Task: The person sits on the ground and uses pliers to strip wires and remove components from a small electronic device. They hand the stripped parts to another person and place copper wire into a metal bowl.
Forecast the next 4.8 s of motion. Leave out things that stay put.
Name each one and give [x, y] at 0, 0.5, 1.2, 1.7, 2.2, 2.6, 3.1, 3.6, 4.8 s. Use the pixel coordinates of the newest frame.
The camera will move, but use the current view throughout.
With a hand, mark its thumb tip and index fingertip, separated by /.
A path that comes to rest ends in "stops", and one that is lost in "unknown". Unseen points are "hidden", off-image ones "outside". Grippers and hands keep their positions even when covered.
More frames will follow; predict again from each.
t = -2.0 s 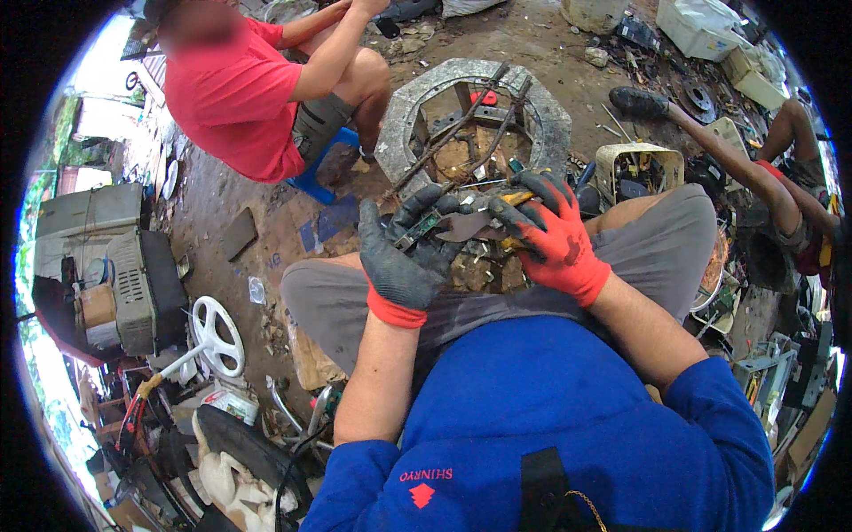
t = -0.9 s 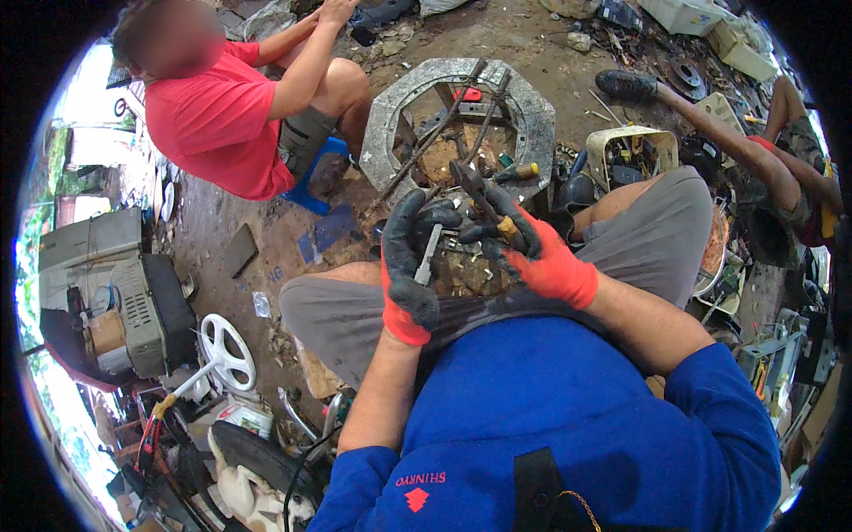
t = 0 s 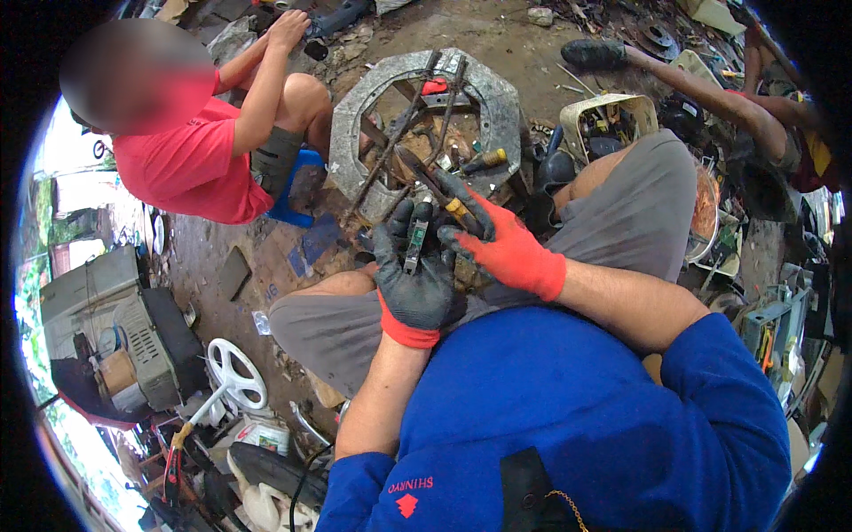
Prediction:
yellow-handled pliers: [443, 194] [447, 188] [452, 183] [450, 183] [457, 183] [457, 172] [442, 189] [442, 178] [435, 178]
small green circuit board with metal bracket: [415, 245] [438, 228] [441, 233] [431, 223] [417, 222] [406, 222] [411, 222] [409, 217] [419, 233]
left hand: [376, 230]/[408, 203] [424, 228]/[429, 202] [451, 248]/[424, 217] [418, 228]/[428, 210] [401, 241]/[408, 224] [388, 228]/[401, 204] [384, 229]/[390, 199] [389, 228]/[388, 199] [411, 236]/[415, 230]
right hand: [454, 238]/[449, 181] [454, 235]/[449, 178] [461, 232]/[453, 180] [460, 230]/[454, 177] [467, 226]/[463, 166] [462, 216]/[459, 163] [450, 231]/[451, 178] [444, 240]/[450, 167] [449, 240]/[447, 177]

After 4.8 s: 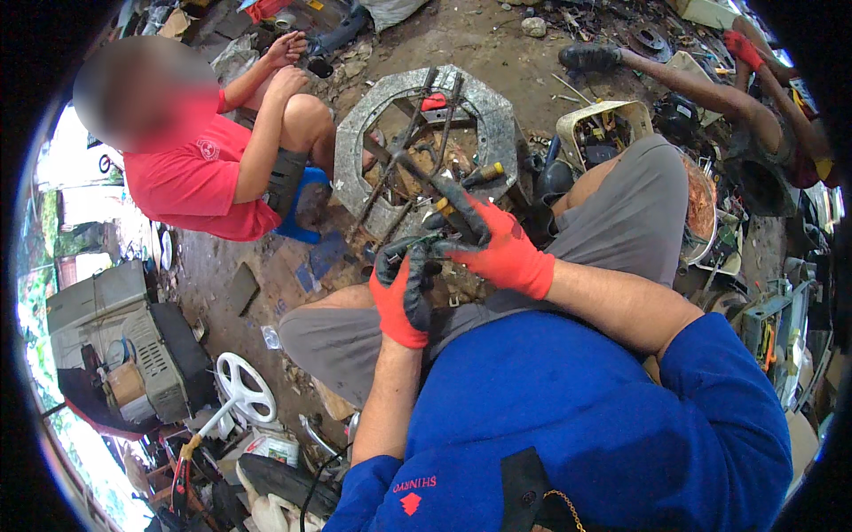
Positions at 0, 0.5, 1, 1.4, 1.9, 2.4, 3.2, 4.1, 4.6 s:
yellow-handled pliers: [434, 194] [442, 187] [450, 174] [459, 169] [459, 170] [450, 189] [495, 150] [497, 136] [495, 136]
small green circuit board with metal bracket: [421, 247] [419, 248] [411, 246] [352, 217] [327, 191] [346, 233] [376, 235] [398, 234] hidden
left hand: [413, 250]/[417, 245] [410, 264]/[402, 247] [404, 270]/[386, 261] [355, 234]/[360, 216] [327, 210]/[326, 223] [325, 232]/[348, 198] [374, 244]/[362, 227] [423, 230]/[406, 212] [448, 230]/[420, 211]
right hand: [449, 253]/[446, 193] [455, 244]/[448, 178] [458, 229]/[456, 168] [466, 217]/[465, 163] [465, 214]/[463, 160] [464, 222]/[451, 178] [493, 164]/[497, 143] [494, 151]/[500, 125] [497, 152]/[501, 128]

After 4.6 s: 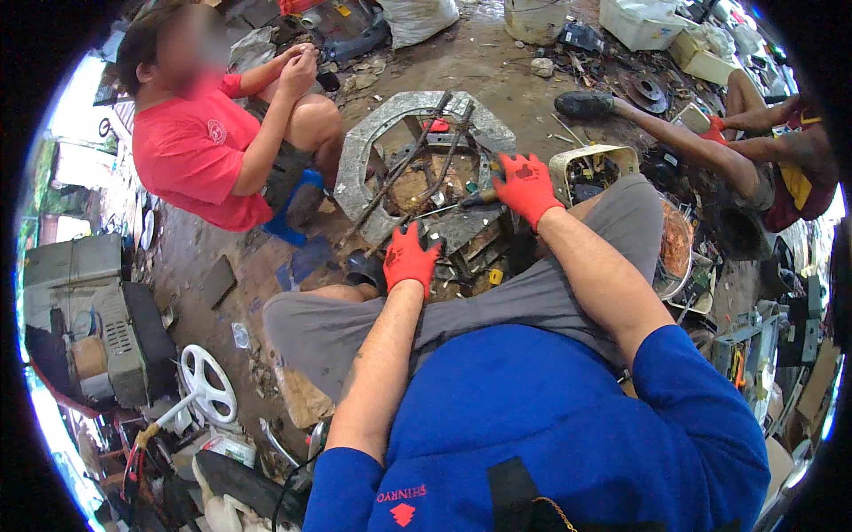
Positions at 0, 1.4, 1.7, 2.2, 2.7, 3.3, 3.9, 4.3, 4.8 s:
left hand: [438, 247]/[414, 225] [467, 215]/[455, 183] [458, 197]/[446, 161] [462, 228]/[444, 201] [465, 234]/[448, 212] [473, 235]/[452, 211] [430, 217]/[425, 207] [441, 222]/[430, 219] [443, 232]/[433, 226]
right hand: [495, 179]/[501, 157] [463, 180]/[450, 195] [462, 164]/[441, 172] [671, 133]/[658, 126] [620, 169]/[612, 166] [610, 170]/[602, 170] [543, 80]/[538, 80] [376, 89]/[374, 94] [360, 78]/[356, 89]

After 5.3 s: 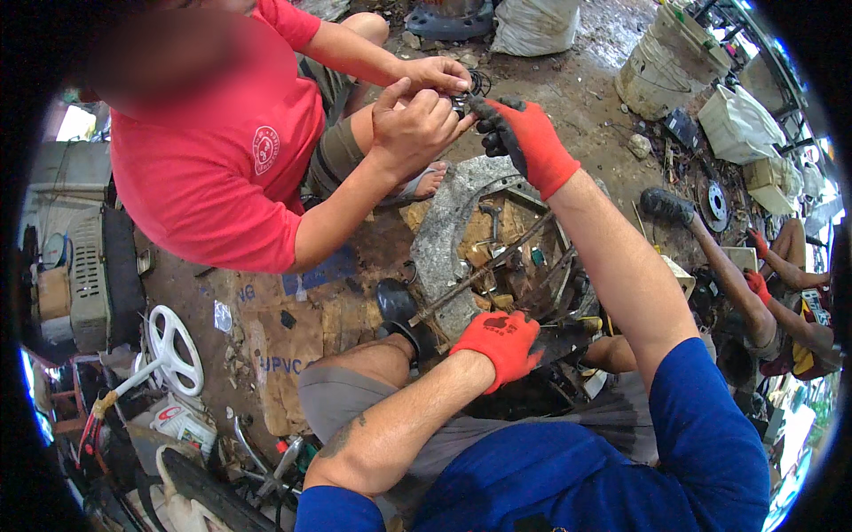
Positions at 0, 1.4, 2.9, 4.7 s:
left hand: [537, 356]/[523, 333] [537, 361]/[524, 336] [534, 362]/[522, 334] [444, 262]/[442, 236]
right hand: [486, 99]/[481, 112] [489, 106]/[480, 116] [466, 119]/[469, 116] [559, 293]/[546, 272]

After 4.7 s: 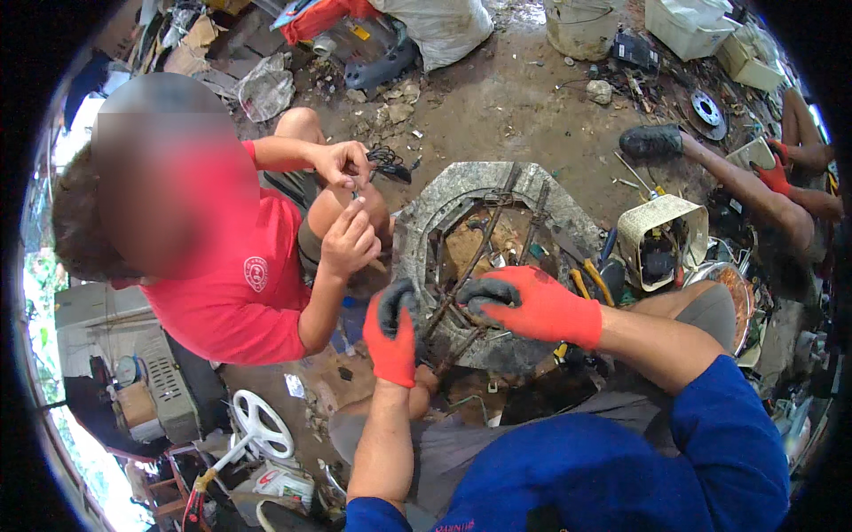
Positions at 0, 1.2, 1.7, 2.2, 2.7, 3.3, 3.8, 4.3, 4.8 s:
yellow-handled pliers: [583, 270] [583, 270] [572, 254] [583, 242] [553, 398] [526, 435] [528, 443] [525, 453] [517, 465]
small green circuit board with metal bracket: hidden hidden [496, 422] [479, 441] [466, 444] [462, 457] [464, 463] [463, 476] [460, 495]
left hand: [402, 307]/[393, 288] [424, 303]/[423, 281] [492, 433]/[495, 406] [463, 447]/[457, 426] [448, 459]/[439, 453] [454, 470]/[442, 469] [460, 475]/[443, 474] [455, 488]/[439, 488] [453, 509]/[432, 504]
right hand: [483, 310]/[472, 292] [594, 294]/[591, 267] [574, 284]/[588, 242] [579, 262]/[591, 237] [558, 419]/[546, 393] [544, 463]/[536, 423] [547, 463]/[537, 434] [545, 466]/[531, 450] [547, 474]/[530, 467]

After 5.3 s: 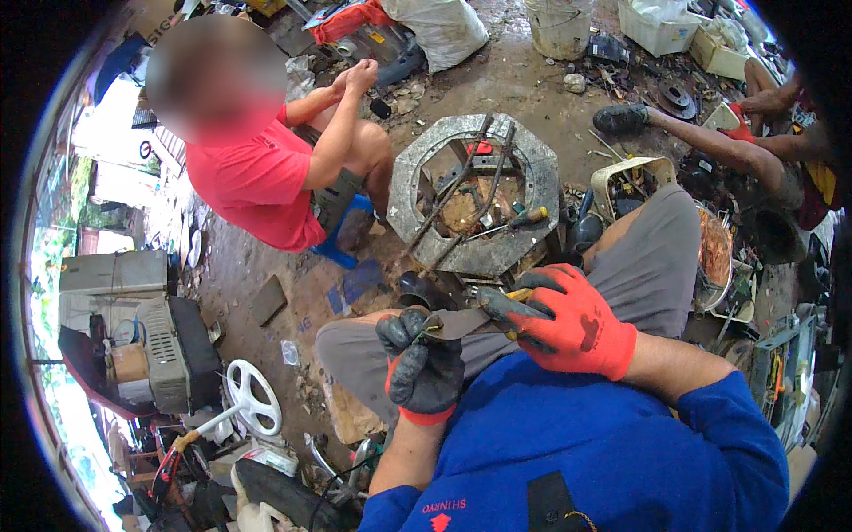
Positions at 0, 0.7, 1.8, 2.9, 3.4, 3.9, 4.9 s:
yellow-handled pliers: [493, 315] [501, 328] [494, 315] [488, 281] [494, 295] [493, 290] [435, 211]
small green circuit board with metal bracket: [422, 334] hidden hidden hidden [439, 288] [435, 291] [412, 262]
left hand: [422, 351]/[395, 336] [441, 337]/[439, 305] [437, 310]/[442, 286] [432, 279]/[440, 256] [423, 292]/[429, 258] [419, 292]/[426, 262] [396, 255]/[405, 236]
right hand: [525, 337]/[500, 315] [516, 351]/[506, 296] [505, 341]/[497, 307] [508, 304]/[493, 265] [507, 326]/[487, 313] [510, 314]/[499, 283] [464, 219]/[438, 209]

